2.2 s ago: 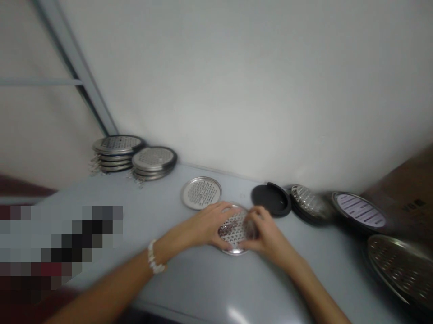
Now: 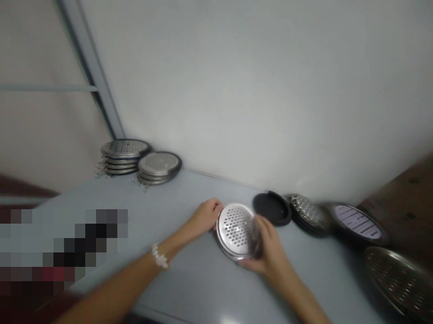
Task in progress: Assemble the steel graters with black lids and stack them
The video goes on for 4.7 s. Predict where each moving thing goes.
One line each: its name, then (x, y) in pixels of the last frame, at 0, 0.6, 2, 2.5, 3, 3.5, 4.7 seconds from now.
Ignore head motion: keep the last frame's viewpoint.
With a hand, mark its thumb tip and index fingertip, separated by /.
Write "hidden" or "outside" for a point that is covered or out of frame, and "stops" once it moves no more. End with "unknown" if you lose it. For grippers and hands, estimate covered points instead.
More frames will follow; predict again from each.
perforated steel grater cover: (237, 229) (238, 234) (237, 227) (240, 213) (249, 219) (250, 218) (255, 205)
black round lid: (272, 208) (272, 208) (271, 206) (270, 212) (265, 221) (266, 215) (263, 205)
left hand: (225, 206)/(225, 213) (226, 212)/(226, 216) (234, 211)/(227, 215) (234, 203)/(230, 206) (238, 210)/(234, 205) (239, 210)/(234, 205) (236, 193)/(236, 194)
right hand: (241, 259)/(254, 216) (239, 263)/(252, 221) (268, 215)/(267, 221) (279, 217)/(275, 208) (276, 219)/(272, 206) (277, 209)/(275, 202) (288, 203)/(274, 206)

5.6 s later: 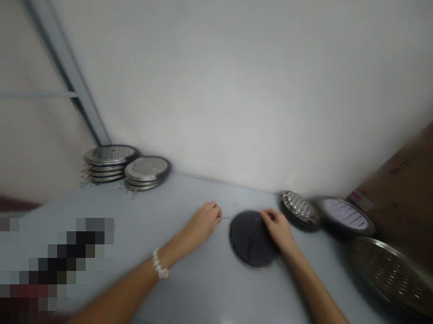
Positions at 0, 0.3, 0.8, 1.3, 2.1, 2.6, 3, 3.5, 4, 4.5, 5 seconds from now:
small metal hook and chain: (225, 218) (220, 215) (218, 221) (256, 208) (236, 205) (244, 203) (241, 213) (246, 219) stops
left hand: (220, 218)/(220, 220) (213, 215)/(216, 220) (215, 220)/(214, 222) (255, 210)/(257, 209) (233, 208)/(233, 204) (248, 203)/(241, 207) (243, 214)/(240, 220) (245, 220)/(245, 229) (244, 228)/(245, 243) (243, 230)/(247, 240) (243, 227)/(250, 234)
right hand: (260, 211)/(259, 216) (263, 209)/(259, 207) (262, 211)/(257, 211) (254, 214)/(249, 209) (259, 209)/(253, 214) (255, 212)/(252, 220) (242, 217)/(241, 224) (249, 222)/(244, 228) (248, 222)/(245, 233) (248, 225)/(245, 236) (248, 224)/(243, 232)

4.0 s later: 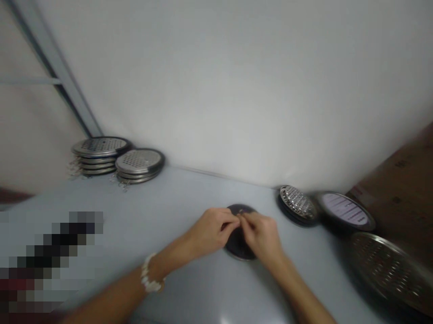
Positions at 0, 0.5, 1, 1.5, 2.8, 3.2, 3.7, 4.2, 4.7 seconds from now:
small metal hook and chain: (240, 215) (240, 217) (240, 216) (239, 216) (237, 226) (244, 247) stops
left hand: (238, 223)/(238, 238) (237, 224)/(241, 234) (235, 222)/(244, 229) (236, 223)/(240, 228) (240, 222)/(246, 225) (238, 246)/(245, 249) (239, 251)/(243, 255) (240, 252)/(242, 254) (242, 253)/(243, 252)
right hand: (242, 217)/(239, 228) (242, 219)/(238, 230) (242, 219)/(237, 227) (240, 220)/(234, 231) (238, 228)/(233, 210) (251, 251)/(242, 251) (253, 258)/(244, 257) stops

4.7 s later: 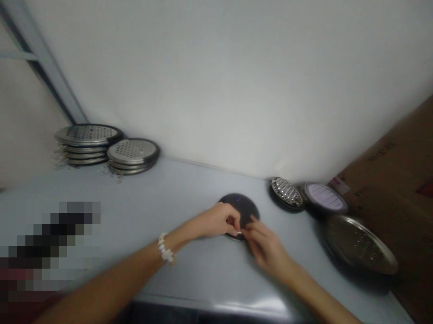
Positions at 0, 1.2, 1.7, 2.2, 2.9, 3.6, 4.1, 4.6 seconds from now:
perforated steel grater cover: hidden (173, 168) (128, 145) stops
black round lid: (238, 216) (187, 172) (145, 152) (152, 148) stops
flat perforated steel disc: (287, 192) (287, 192) (287, 192) (287, 192) (282, 187) (210, 185) (182, 201) (178, 200)
perforated steel grater cover: hidden hidden hidden hidden (280, 194) (228, 192) (232, 197) (230, 197)
black round lid: (286, 204) (286, 204) (286, 204) (286, 204) (281, 198) (230, 204) (237, 206) (237, 207)
left hand: (238, 236)/(239, 235) (164, 162)/(164, 160) (131, 150)/(110, 147) (153, 157)/(133, 140) (206, 179)/(202, 165) (203, 183)/(201, 175) (181, 189)/(189, 188) (208, 187)/(211, 184)
right hand: (249, 239)/(238, 239) (244, 208)/(237, 203) (244, 209)/(236, 205) (258, 196)/(257, 190) (267, 197)/(273, 195) (238, 207)/(240, 196) (239, 214)/(249, 206) (245, 207)/(245, 209)

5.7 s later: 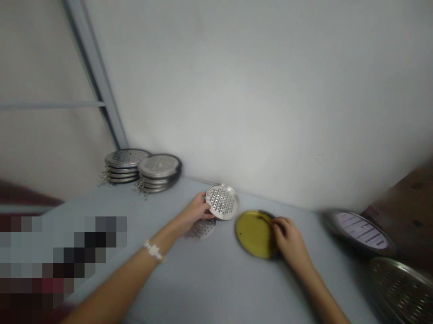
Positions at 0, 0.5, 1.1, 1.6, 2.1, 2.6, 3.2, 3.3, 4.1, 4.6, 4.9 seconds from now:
flat perforated steel disc: (200, 225) (200, 227) (201, 230) (192, 232) (214, 225) (224, 250) (223, 257) (223, 258) (223, 258) (224, 253) (224, 254)
perforated steel grater cover: (221, 202) (229, 207) stops
yellow metal round tray: (257, 234) (260, 238) (244, 264) (240, 270) (223, 264) stops
black round lid: (271, 229) (278, 231) stops
left hand: (215, 207)/(213, 196) (218, 210)/(223, 200) (219, 210)/(216, 214) (202, 222)/(199, 214) (217, 204)/(214, 200) (228, 226)/(225, 224) (227, 247)/(225, 233) (225, 248)/(223, 234) (225, 247)/(221, 233) (229, 242)/(223, 230) (224, 262)/(232, 231)
right hand: (276, 227)/(270, 222) (280, 224)/(274, 218) (290, 220)/(288, 215) (246, 246)/(240, 242) (264, 232)/(255, 231) (269, 229)/(260, 228) (267, 230)/(259, 230) (267, 231)/(258, 231) (246, 259)/(237, 249) (241, 266)/(239, 249) (244, 266)/(241, 250)

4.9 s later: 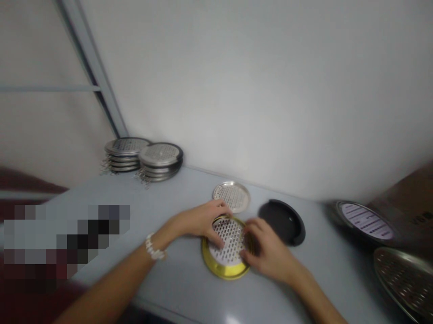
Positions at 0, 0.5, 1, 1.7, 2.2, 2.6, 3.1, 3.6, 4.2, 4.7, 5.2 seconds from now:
flat perforated steel disc: (227, 241) (229, 247) (229, 250) (229, 252) (230, 253) (230, 255) (230, 255) (230, 255) hidden hidden hidden
perforated steel grater cover: (231, 197) (231, 197) (231, 197) (231, 197) (231, 197) (230, 198) (225, 189) (241, 212) (231, 252) (227, 257) (225, 256)
left hand: (226, 249)/(235, 220) (217, 267)/(242, 228) (231, 246)/(240, 225) (227, 221)/(235, 222) (228, 220)/(229, 220) (223, 211)/(223, 212) (215, 185)/(215, 188) (227, 199)/(223, 207) (227, 218)/(235, 224) (222, 220)/(232, 225) (221, 240)/(222, 227)
right hand: (246, 253)/(243, 238) (246, 256)/(241, 235) (245, 261)/(240, 233) (248, 261)/(240, 236) (248, 263)/(243, 239) (250, 226)/(248, 227) (256, 222)/(255, 216) (242, 241)/(259, 202) (224, 286)/(238, 236) (219, 294)/(233, 239) (222, 278)/(230, 240)

